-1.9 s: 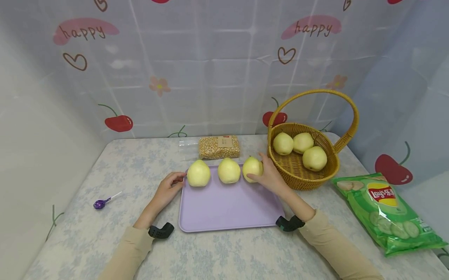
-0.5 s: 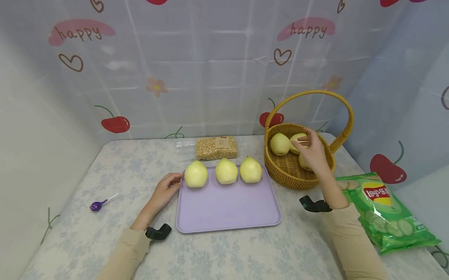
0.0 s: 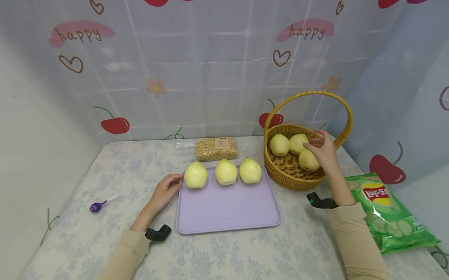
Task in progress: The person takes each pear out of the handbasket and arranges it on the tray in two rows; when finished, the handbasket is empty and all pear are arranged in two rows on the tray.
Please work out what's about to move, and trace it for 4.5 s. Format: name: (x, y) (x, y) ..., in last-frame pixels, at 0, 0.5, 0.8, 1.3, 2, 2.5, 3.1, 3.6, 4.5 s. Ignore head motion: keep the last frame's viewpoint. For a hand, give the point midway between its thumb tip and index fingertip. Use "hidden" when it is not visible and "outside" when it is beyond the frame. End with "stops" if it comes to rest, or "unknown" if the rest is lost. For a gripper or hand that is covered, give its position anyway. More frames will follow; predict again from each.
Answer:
pale yellow pear: (309, 160) (309, 160) (309, 160) (309, 160) (309, 161) (308, 161) (306, 155) (292, 151) (244, 176)
right hand: (313, 135) (317, 137) (317, 138) (316, 140) (311, 149) (311, 149) (309, 142) (297, 137) (243, 164)

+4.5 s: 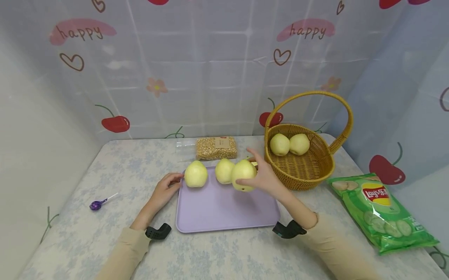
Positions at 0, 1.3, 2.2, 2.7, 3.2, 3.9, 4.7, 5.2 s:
pale yellow pear: (244, 176) (200, 206) stops
right hand: (244, 164) (196, 196) (197, 193) (199, 188) (221, 161) (272, 133) (283, 121) (285, 122)

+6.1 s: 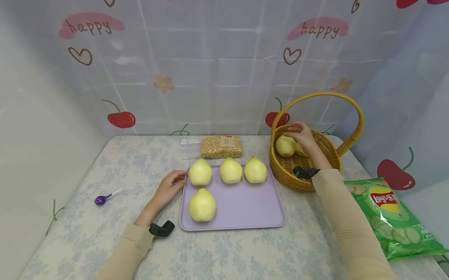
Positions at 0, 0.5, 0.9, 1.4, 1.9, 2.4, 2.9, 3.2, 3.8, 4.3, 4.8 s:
pale yellow pear: (286, 145) (284, 146) (283, 147) (284, 147) (287, 142) (295, 142) (289, 149) (276, 160) (253, 184) (243, 199) (238, 205)
right hand: (290, 127) (285, 135) (283, 138) (283, 137) (286, 131) (297, 129) (291, 134) (277, 145) (251, 169) (239, 183) (234, 190)

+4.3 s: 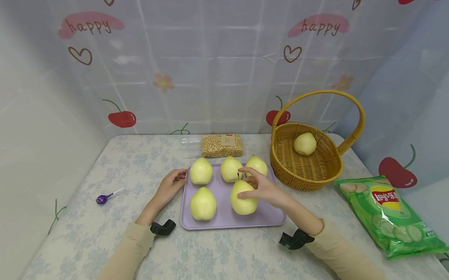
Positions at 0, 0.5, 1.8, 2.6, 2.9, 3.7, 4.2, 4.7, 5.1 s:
right hand: (239, 182) (234, 189) (239, 185) (239, 188) (240, 188) (244, 180) (262, 158) (295, 122) (310, 118)

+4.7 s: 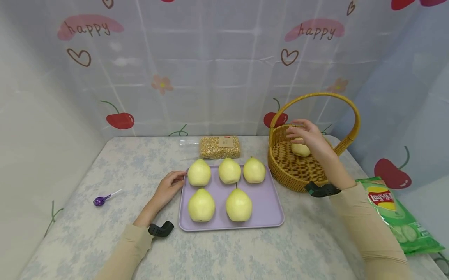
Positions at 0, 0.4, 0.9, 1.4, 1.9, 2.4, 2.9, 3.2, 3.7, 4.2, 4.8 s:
right hand: (292, 124) (307, 120) (310, 124) (312, 128) (310, 129) (309, 130) (304, 136) (304, 137) (301, 139) (300, 133) (302, 132)

